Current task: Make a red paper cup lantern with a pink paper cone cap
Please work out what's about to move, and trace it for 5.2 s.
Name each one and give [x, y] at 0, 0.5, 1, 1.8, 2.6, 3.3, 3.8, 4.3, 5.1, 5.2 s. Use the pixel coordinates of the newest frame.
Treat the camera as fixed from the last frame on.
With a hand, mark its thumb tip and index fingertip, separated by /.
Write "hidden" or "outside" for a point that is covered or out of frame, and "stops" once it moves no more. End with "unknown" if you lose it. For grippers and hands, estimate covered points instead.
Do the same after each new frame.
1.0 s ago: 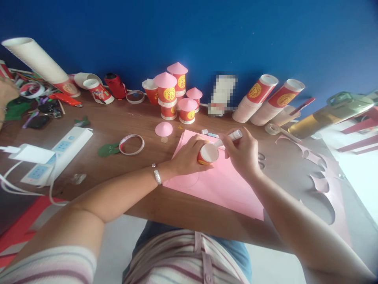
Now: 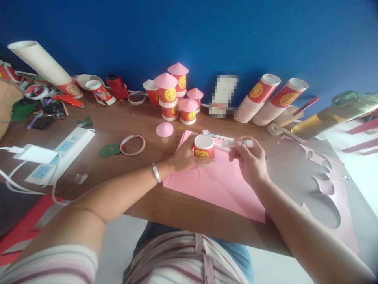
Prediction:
short red paper cup: [204, 150] [204, 148] [206, 151] [209, 160] stops
white glue tube: [239, 144] [238, 151] [222, 149] [235, 141] [227, 135] [221, 140] [226, 138] [227, 140] [240, 125] [238, 127]
left hand: [214, 161]/[205, 143] [213, 161]/[205, 144] [211, 160]/[209, 144] [211, 176]/[217, 147] [213, 165]/[212, 134] [225, 150]/[223, 135] [232, 151]/[227, 136] [236, 149]/[225, 138] [212, 128]/[210, 121] [206, 130]/[205, 125]
right hand: [235, 141]/[238, 143] [231, 149]/[234, 150] [213, 150]/[218, 148] [223, 140]/[230, 142] [232, 132]/[228, 135] [243, 138]/[233, 137] [244, 142]/[238, 139] [240, 152]/[245, 142] [251, 129]/[248, 130] [247, 130]/[245, 131]

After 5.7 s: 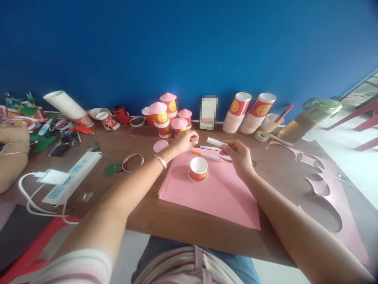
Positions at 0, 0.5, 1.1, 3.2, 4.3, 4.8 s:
white glue tube: [217, 143] [212, 143] [212, 143] [211, 148] stops
pink paper cone: [161, 145] [161, 145] [161, 145] [161, 148] [205, 152] [201, 157]
small glue cap: [194, 140] [201, 140] [203, 139] hidden hidden hidden
left hand: [197, 143]/[197, 142] [203, 138]/[199, 138] [205, 140]/[200, 139] [163, 155]/[161, 146] [210, 150]/[206, 139] [196, 152]/[195, 148]
right hand: [221, 144]/[223, 144] [218, 146]/[219, 144] [218, 147]/[219, 144] [214, 157]/[211, 158] [214, 159]/[213, 164] [212, 158]/[219, 167]

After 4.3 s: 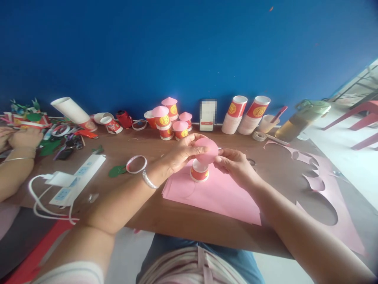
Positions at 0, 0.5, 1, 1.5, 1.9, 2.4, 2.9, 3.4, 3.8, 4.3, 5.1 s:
pink paper cone: [206, 151] [202, 156] [201, 163] stops
left hand: [210, 149]/[206, 139] [198, 151]/[196, 148] [197, 160]/[195, 155] [196, 163]/[195, 156] [196, 164]/[195, 156] [195, 165]/[195, 156] [195, 165]/[195, 156] [197, 166]/[195, 157] [196, 164]/[195, 156] [196, 162]/[194, 156] [198, 157]/[196, 160]
right hand: [214, 157]/[214, 162] [213, 156]/[219, 165] [209, 162]/[216, 170] [208, 168]/[211, 170] [208, 169]/[210, 170] [207, 171]/[210, 172] [207, 170]/[210, 170] [207, 165]/[211, 169] [208, 164]/[211, 169] [208, 163]/[210, 168] [208, 161]/[211, 168]

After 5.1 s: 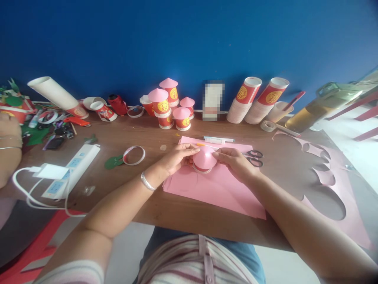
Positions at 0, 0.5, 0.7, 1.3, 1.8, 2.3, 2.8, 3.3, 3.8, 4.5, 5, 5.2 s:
left hand: [202, 149]/[199, 152] [202, 147]/[201, 152] [202, 140]/[197, 149] [209, 145]/[202, 150] [209, 147]/[202, 151] [207, 146]/[203, 151] [207, 146]/[207, 149] [206, 159]/[209, 139] [206, 163]/[212, 142] [197, 143]/[194, 152] [201, 147]/[200, 156] [201, 149]/[201, 155]
right hand: [213, 154]/[216, 161] [214, 152]/[215, 161] [216, 147]/[215, 160] [210, 166]/[216, 170] [210, 162]/[219, 168] [212, 159]/[218, 167] [212, 160]/[217, 167] [219, 150]/[216, 138] [208, 163]/[205, 146] [205, 166]/[213, 138] [204, 163]/[211, 138] [203, 163]/[211, 138]

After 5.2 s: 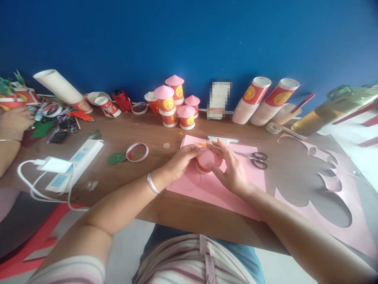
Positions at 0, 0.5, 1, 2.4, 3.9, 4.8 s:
left hand: [206, 149]/[206, 154] [205, 145]/[205, 154] [209, 157]/[204, 158] [214, 167]/[219, 143] stops
right hand: [207, 163]/[217, 138] [210, 163]/[221, 138] [210, 163]/[219, 138] [215, 159]/[230, 133] [218, 155]/[212, 146] [216, 158]/[209, 145]

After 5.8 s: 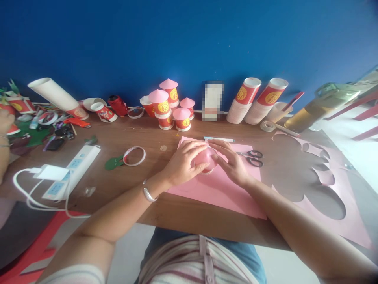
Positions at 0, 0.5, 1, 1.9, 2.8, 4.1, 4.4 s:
left hand: [208, 163]/[212, 147] [205, 163]/[210, 146] [203, 157]/[205, 140] [201, 147]/[204, 146] [205, 160]/[206, 146] [205, 144]/[208, 145] [208, 143]/[211, 145]
right hand: [212, 155]/[206, 144] [208, 162]/[203, 145] [208, 163]/[208, 141] [205, 162]/[201, 144] [205, 162]/[202, 145] [207, 162]/[213, 138] [206, 162]/[214, 137]

